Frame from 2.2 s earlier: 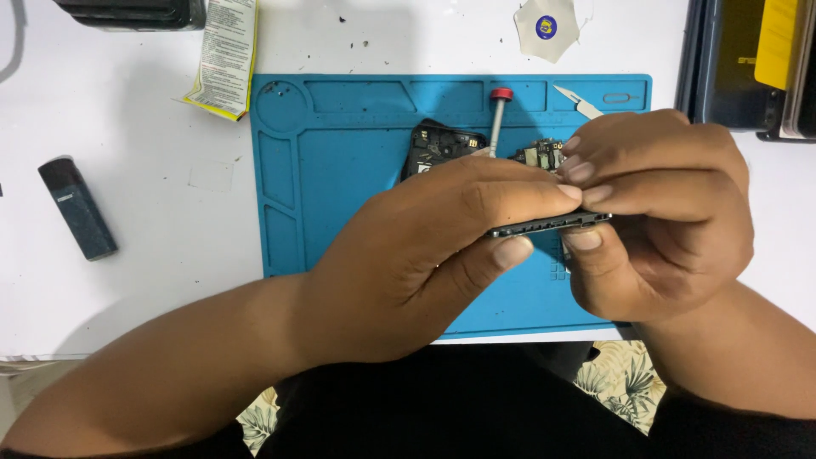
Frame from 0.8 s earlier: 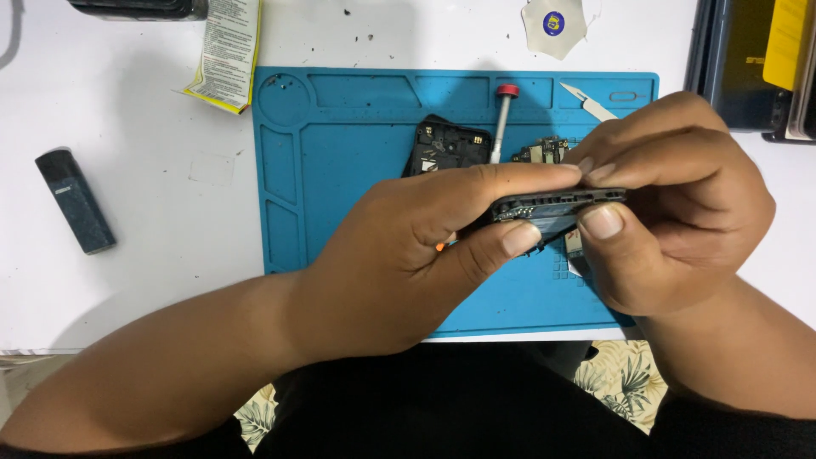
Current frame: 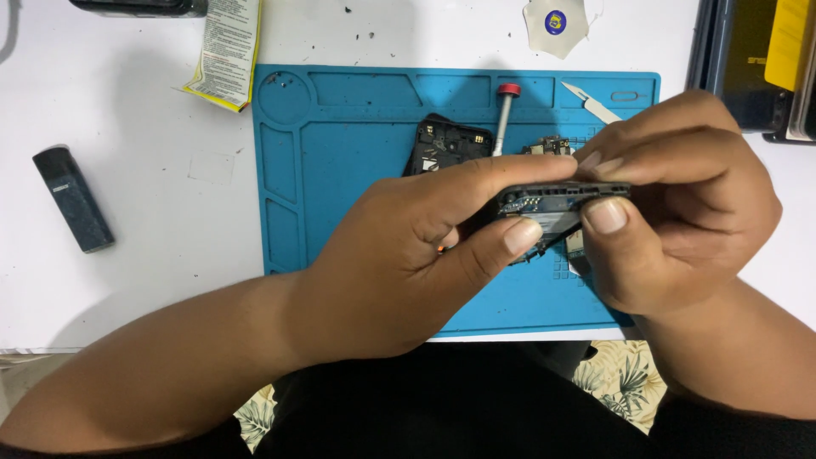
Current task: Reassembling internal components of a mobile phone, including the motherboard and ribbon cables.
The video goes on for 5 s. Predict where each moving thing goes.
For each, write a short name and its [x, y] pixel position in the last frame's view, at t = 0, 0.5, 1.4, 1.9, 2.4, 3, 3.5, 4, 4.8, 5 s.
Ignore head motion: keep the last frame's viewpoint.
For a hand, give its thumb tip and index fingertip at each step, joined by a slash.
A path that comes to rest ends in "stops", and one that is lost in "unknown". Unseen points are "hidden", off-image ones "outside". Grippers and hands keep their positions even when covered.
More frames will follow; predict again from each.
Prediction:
phone chassis with white barcode label: [551, 214] [556, 214] [498, 214] [494, 220] [495, 222] [506, 189] [501, 221] [510, 111] [420, 75] [415, 78]
left hand: [526, 230]/[562, 162] [522, 232]/[570, 177] [485, 156]/[520, 145] [485, 170]/[516, 154] [486, 168]/[518, 155] [456, 135]/[484, 114] [464, 150]/[480, 182] [393, 81]/[413, 69] [368, 53]/[382, 84] [372, 54]/[387, 74]
right hand: [596, 192]/[606, 168] [601, 214]/[617, 184] [557, 161]/[553, 148] [560, 155]/[549, 149] [571, 157]/[550, 147] [517, 175]/[525, 132] [508, 203]/[508, 169] [573, 127]/[582, 65] [626, 85]/[619, 49] [566, 112]/[564, 99]

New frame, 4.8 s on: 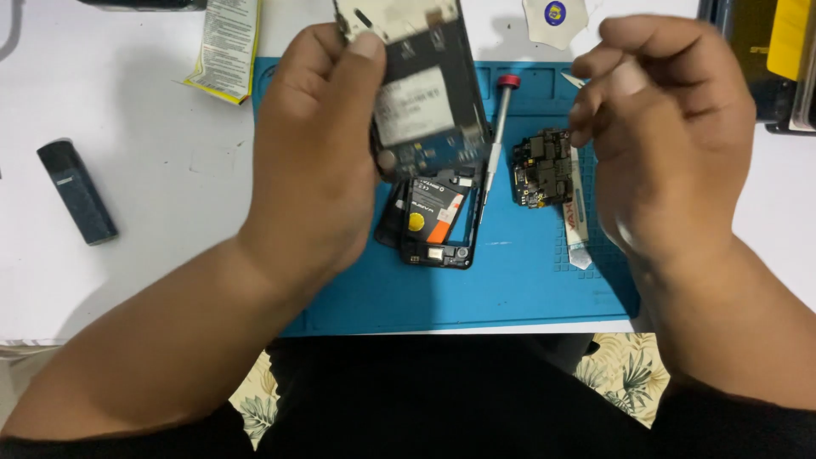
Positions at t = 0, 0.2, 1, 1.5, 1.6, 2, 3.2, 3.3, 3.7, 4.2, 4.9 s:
phone chassis with white barcode label: [414, 64] [410, 67] [421, 88] [438, 103] [456, 117] [496, 141] [515, 140] stops
phone motherboard: [542, 168] [542, 168] [548, 179] [585, 160] [588, 161] [572, 143] [561, 118] [560, 117] [563, 114] [559, 118] [568, 105]
left hand: [362, 42]/[377, 73] [366, 42]/[383, 63] [398, 61]/[406, 68] [423, 83]/[430, 80] [451, 109]/[452, 87] [486, 157]/[482, 145] [505, 188]/[502, 143] stops
right hand: [622, 73]/[616, 37] [562, 102]/[561, 88] [541, 213]/[549, 156] [611, 133]/[597, 93] [612, 134]/[594, 106] [599, 121]/[597, 68] [597, 111]/[619, 64] [596, 113]/[619, 65] [600, 108]/[624, 60] [597, 117]/[628, 66] [605, 102]/[637, 56]

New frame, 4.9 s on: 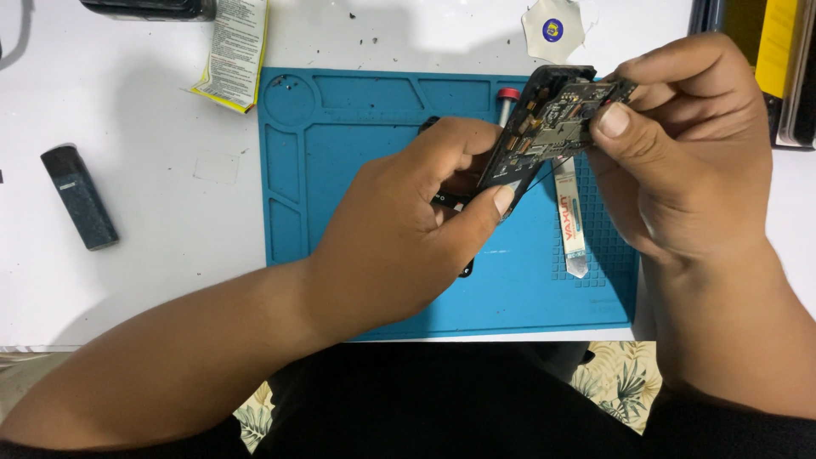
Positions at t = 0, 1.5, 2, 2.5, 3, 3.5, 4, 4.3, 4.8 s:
phone chassis with white barcode label: [516, 153] [501, 176] stops
phone motherboard: [567, 120] [537, 137] [530, 138] [526, 137] stops
left hand: [504, 195]/[504, 154] [472, 154]/[481, 170] [473, 160]/[489, 161] [474, 158]/[485, 166] [472, 156]/[483, 162] [473, 154]/[484, 160] [473, 158]/[483, 160] [473, 160]/[486, 165] [474, 159]/[482, 168]
right hand: [602, 118]/[632, 75] [567, 139]/[587, 99] [560, 135]/[580, 98] [553, 129]/[576, 97] [551, 131]/[576, 101] [550, 129]/[574, 106] stops

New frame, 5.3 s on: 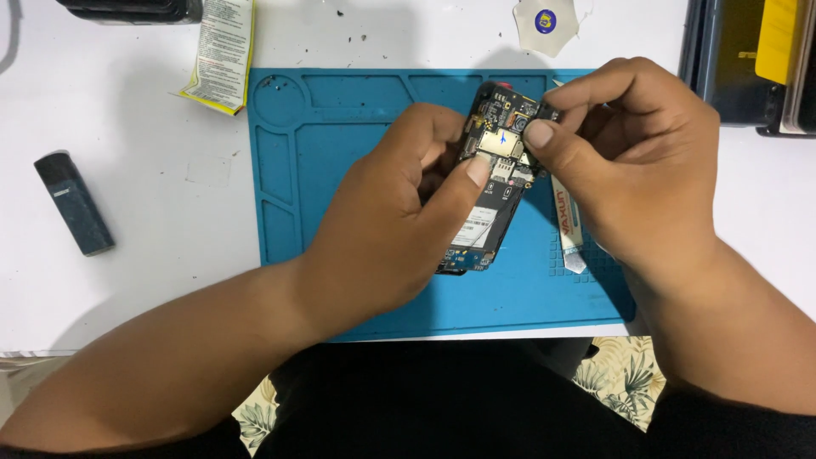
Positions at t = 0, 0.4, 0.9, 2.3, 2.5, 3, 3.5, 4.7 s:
phone chassis with white barcode label: [491, 182] [491, 178] [488, 183] [483, 186] [482, 189] [475, 195] [455, 166] [463, 153]
phone motherboard: [510, 138] [511, 134] [503, 138] [498, 139] [498, 144] [485, 151] [446, 112] [418, 124]
left hand: [480, 164]/[476, 160] [463, 150]/[481, 135] [483, 156]/[482, 134] [489, 196]/[480, 131] [503, 212]/[489, 135] [493, 218]/[478, 144] [459, 135]/[458, 105] [447, 138]/[451, 85]
right hand: [529, 124]/[551, 107] [590, 102]/[570, 98] [561, 130]/[563, 103] [562, 116]/[570, 104] [565, 121]/[569, 110] [551, 129]/[553, 114] [568, 144]/[547, 53] [605, 119]/[636, 126]

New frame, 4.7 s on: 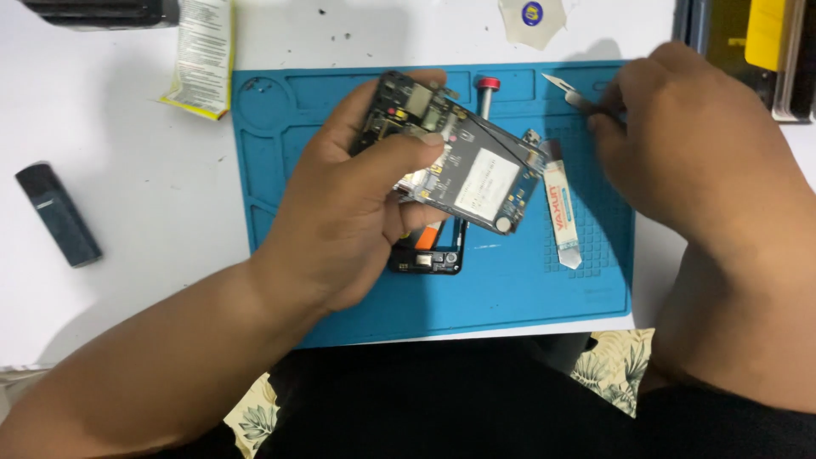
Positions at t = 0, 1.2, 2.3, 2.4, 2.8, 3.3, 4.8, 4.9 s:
phone chassis with white barcode label: [453, 156] [467, 188] stops
phone motherboard: [405, 128] [427, 165] [427, 168] [428, 167] [429, 167] stops
curved metal tweezers: [599, 112] [629, 90] [607, 111] [612, 105] [636, 118] [623, 117] [618, 92] [590, 143]
left hand: [435, 141]/[438, 87] [429, 138]/[431, 146] [436, 149]/[443, 149] [436, 148]/[443, 148] [438, 148]/[439, 152] [437, 148]/[444, 149] [443, 152]/[451, 149] [442, 152]/[454, 148]
right hand: [596, 114]/[627, 121] [632, 102]/[606, 73] [625, 93]/[629, 77] [640, 81]/[633, 66] [672, 99]/[676, 82] [648, 102]/[661, 85] [596, 108]/[564, 111] [512, 192]/[529, 156]

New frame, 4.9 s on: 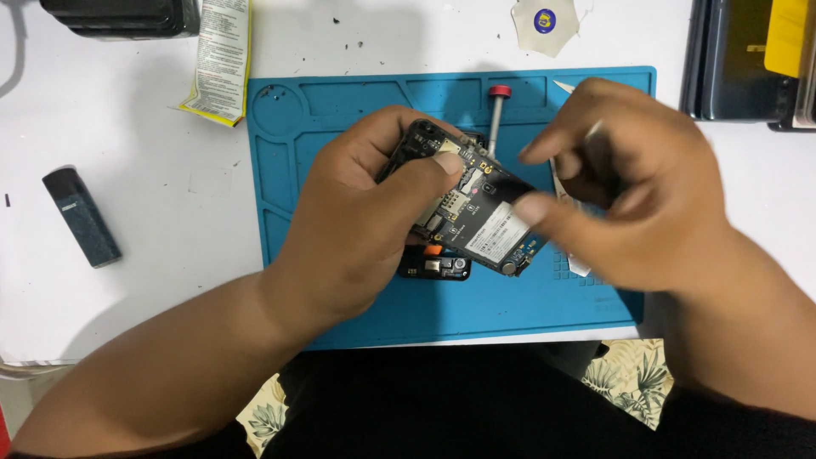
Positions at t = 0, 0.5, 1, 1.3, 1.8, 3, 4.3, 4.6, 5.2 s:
phone chassis with white barcode label: [472, 200] [468, 201] [466, 203] [468, 206] [479, 214] [480, 226] [518, 209] [538, 229] [520, 213]
phone motherboard: [442, 179] [443, 180] [440, 181] [443, 183] [457, 187] [480, 216] [521, 218] [539, 239] [521, 222]
curved metal tweezers: [599, 153] [582, 210] [583, 217] [601, 212] [596, 179] [610, 190] [628, 223] [644, 243] [634, 228]
left hand: [450, 161]/[462, 157] [453, 167]/[466, 158] [454, 172]/[468, 159] [458, 176]/[472, 163] [473, 186]/[493, 171] [487, 232]/[511, 167] [476, 233]/[505, 174] [477, 254]/[520, 203] [491, 238]/[510, 181]
right hand: [520, 201]/[538, 165] [520, 205]/[533, 186] [520, 200]/[531, 188] [532, 203]/[540, 184] [523, 179]/[534, 188] [526, 206]/[536, 200] [561, 205]/[567, 184] [574, 231]/[582, 204] [570, 210]/[573, 189]

